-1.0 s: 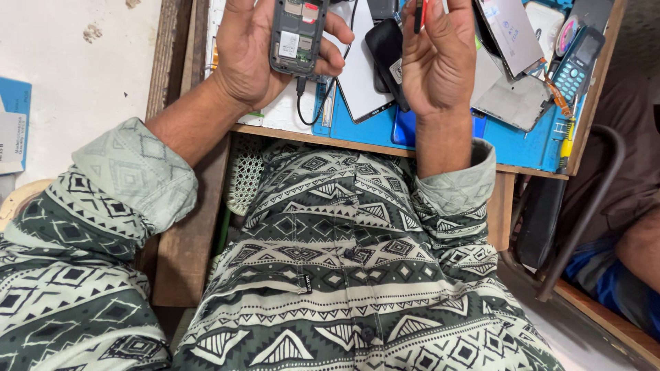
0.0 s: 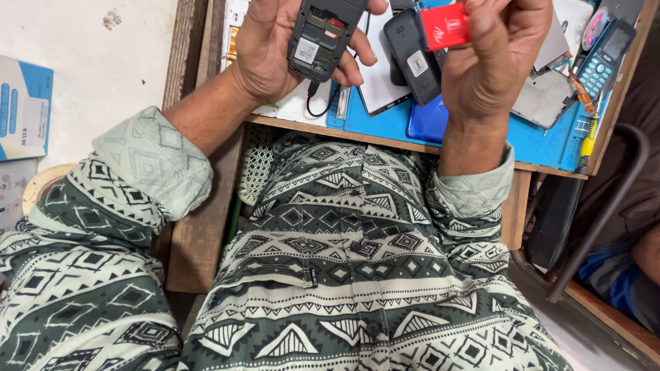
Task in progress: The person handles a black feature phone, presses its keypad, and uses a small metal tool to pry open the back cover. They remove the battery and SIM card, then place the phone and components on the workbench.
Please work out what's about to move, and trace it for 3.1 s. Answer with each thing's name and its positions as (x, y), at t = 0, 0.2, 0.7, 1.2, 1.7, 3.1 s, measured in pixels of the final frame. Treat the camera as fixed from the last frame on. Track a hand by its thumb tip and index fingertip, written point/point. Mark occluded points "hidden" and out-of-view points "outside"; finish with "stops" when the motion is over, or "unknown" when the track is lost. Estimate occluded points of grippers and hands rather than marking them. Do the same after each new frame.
black feature phone: (326, 31) (323, 33) (320, 31) (328, 33) (311, 24) (314, 21)
red phone battery: (454, 25) (438, 25) (406, 19) (335, 35) (311, 28) (315, 21)
left hand: outside/(364, 11) outside/(364, 7) outside/(356, 14) outside/(357, 20) outside outside
right hand: (486, 15)/outside (460, 21)/outside (423, 15)/outside (340, 30)/(353, 8) (308, 69)/(320, 4) (424, 33)/outside

